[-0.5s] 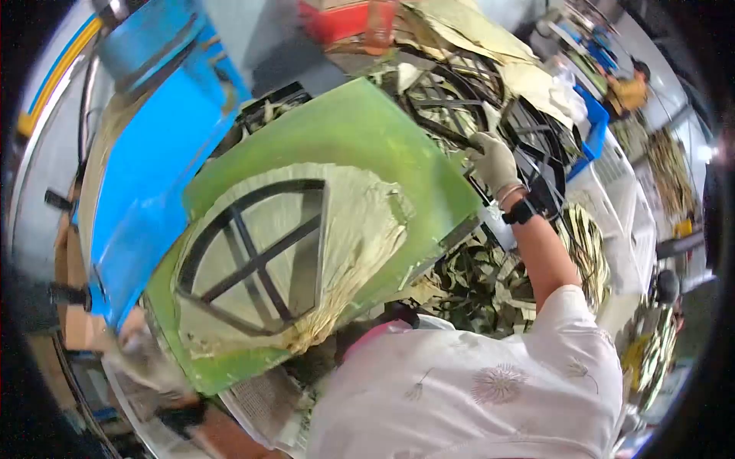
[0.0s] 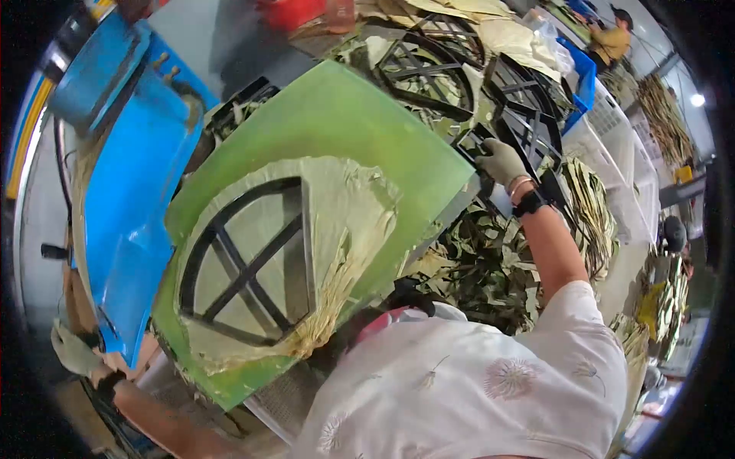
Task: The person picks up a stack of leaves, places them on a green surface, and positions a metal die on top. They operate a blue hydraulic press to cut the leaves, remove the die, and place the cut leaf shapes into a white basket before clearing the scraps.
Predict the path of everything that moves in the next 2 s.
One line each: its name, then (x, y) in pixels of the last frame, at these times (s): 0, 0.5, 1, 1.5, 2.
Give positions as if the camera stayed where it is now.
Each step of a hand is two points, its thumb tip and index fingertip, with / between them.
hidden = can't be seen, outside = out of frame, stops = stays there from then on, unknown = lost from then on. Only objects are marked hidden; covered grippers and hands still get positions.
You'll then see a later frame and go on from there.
small rectangular metal die: (474, 146) (353, 195) (322, 223) (366, 202) (366, 202)
blue hydraulic press swing arm: (129, 201) (136, 232) (172, 271) (213, 227) (231, 223)
left hand: (56, 318)/(53, 321) (74, 351)/(73, 353) (155, 441)/(134, 405) (129, 394)/(112, 392) (164, 397)/(147, 411)
right hand: (480, 155)/(483, 142) (373, 194)/(358, 176) (339, 205)/(332, 182) (270, 392)/(247, 379) (329, 283)/(286, 295)

